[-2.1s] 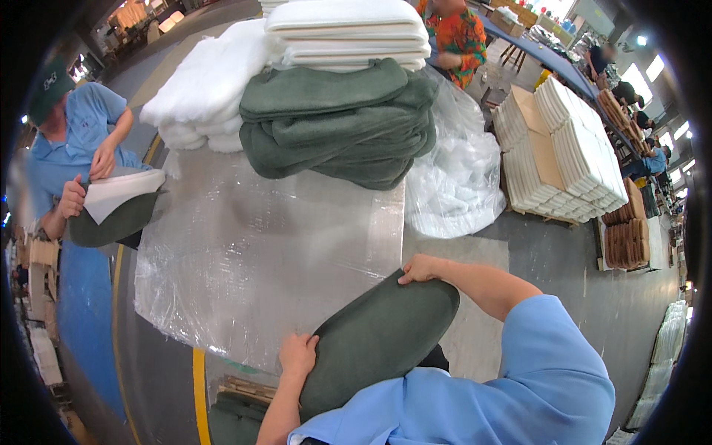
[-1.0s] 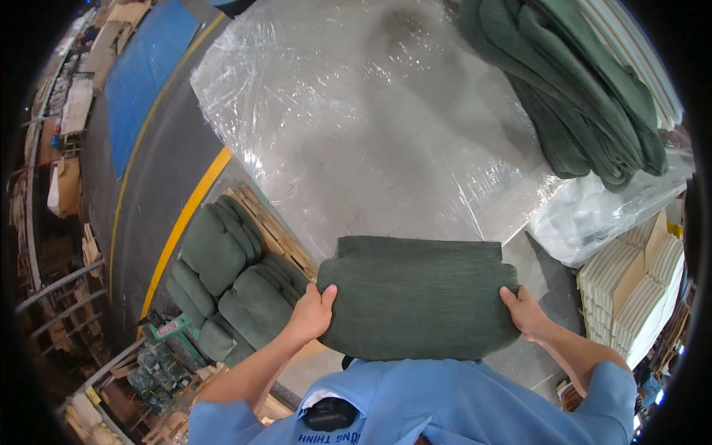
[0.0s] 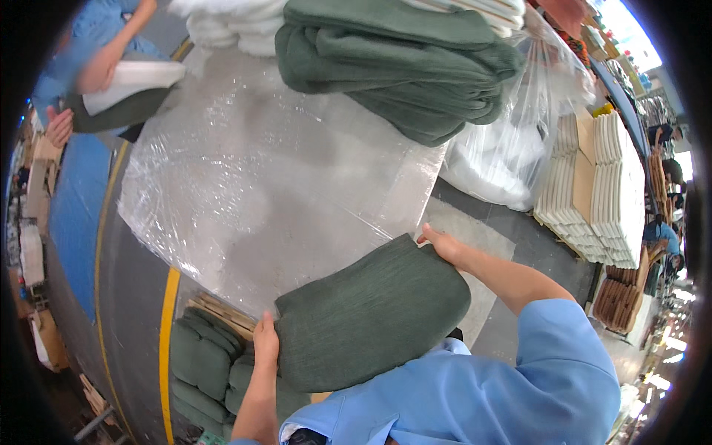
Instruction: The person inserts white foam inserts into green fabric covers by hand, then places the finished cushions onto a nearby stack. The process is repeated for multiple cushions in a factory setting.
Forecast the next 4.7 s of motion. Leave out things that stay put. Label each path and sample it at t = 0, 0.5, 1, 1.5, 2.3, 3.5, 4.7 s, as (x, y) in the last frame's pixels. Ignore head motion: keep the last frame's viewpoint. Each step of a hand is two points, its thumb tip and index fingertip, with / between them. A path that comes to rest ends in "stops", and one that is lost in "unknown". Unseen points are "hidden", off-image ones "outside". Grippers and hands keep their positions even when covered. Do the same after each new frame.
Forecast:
green fabric cushion cover with white foam insert: (369, 315) (368, 305) (356, 306) (351, 308) (356, 301) (370, 306) (364, 303)
left hand: (268, 315)/(273, 317) (316, 352)/(308, 342) (297, 328)/(300, 328) (248, 335)/(275, 333) (254, 340)/(280, 330) (328, 273)/(322, 277) (298, 326)/(304, 315)
right hand: (421, 231)/(417, 242) (432, 255)/(430, 243) (407, 294)/(396, 263) (426, 302)/(407, 277) (368, 253)/(360, 236) (353, 248)/(360, 247) (397, 262)/(406, 245)

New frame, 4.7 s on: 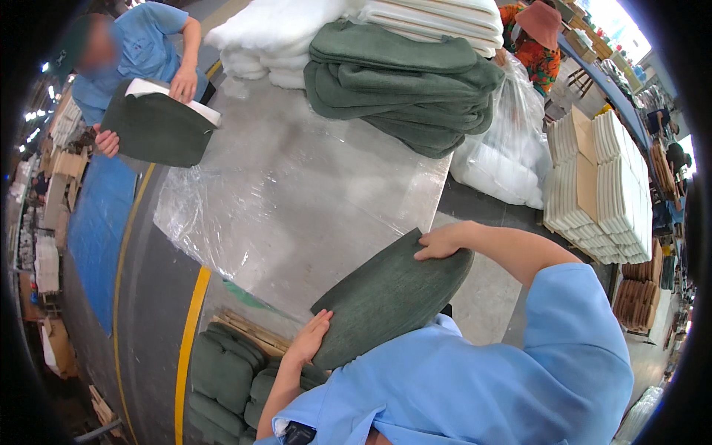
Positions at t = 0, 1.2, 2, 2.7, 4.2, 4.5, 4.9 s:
green fabric cushion cover with white foam insert: (387, 298) (389, 298) (370, 229) (367, 240) (361, 235) (369, 239) (371, 232)
left hand: (326, 321)/(332, 313) (303, 332)/(307, 320) (271, 172)/(290, 168) (261, 193)/(286, 182) (297, 115)/(322, 136) (298, 126)/(322, 143) (307, 202)/(323, 198)
right hand: (415, 258)/(422, 247) (446, 250)/(444, 238) (425, 310)/(432, 250) (342, 186)/(327, 165) (289, 194)/(285, 196) (298, 201)/(294, 203) (316, 185)/(318, 189)

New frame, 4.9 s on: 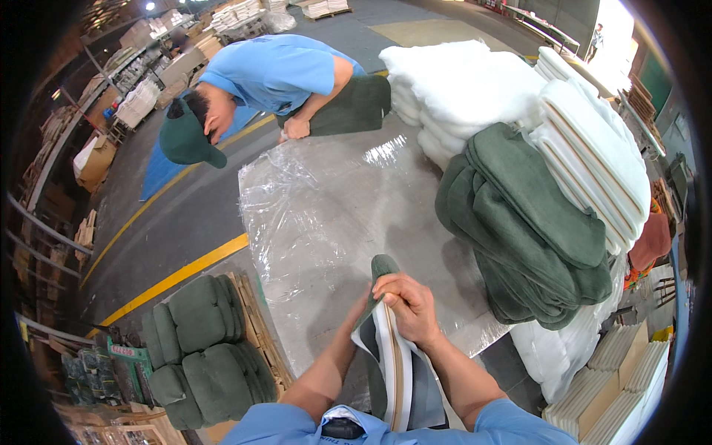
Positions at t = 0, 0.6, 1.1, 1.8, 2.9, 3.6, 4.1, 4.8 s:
green fabric cushion cover with white foam insert: (395, 354) (397, 335) (396, 342) (354, 340) (387, 334) (411, 337) (413, 334) (420, 332)
left hand: (370, 280)/(386, 286) (391, 237)/(400, 263) (398, 238)/(395, 256) (236, 311)/(248, 319) (390, 360)/(366, 305) (443, 259)/(445, 237) (448, 241)/(451, 241) (448, 227)/(456, 243)
right hand: (383, 294)/(382, 296) (392, 296)/(390, 297) (387, 283)/(384, 284) (458, 343)/(430, 336) (468, 255)/(467, 242) (462, 263)/(451, 264) (455, 266)/(463, 249) (464, 249)/(463, 252)

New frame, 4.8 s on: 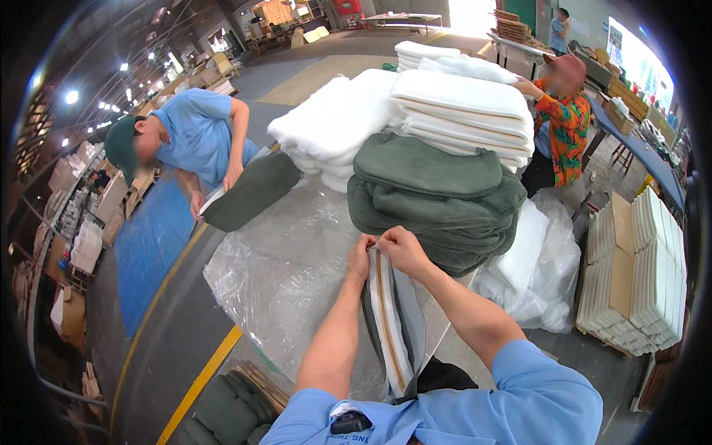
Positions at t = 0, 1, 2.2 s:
left hand: (364, 232)/(378, 239) (364, 230)/(379, 237) (263, 339)/(264, 335)
right hand: (381, 239)/(383, 242) (379, 244)/(381, 239) (369, 265)/(352, 228)

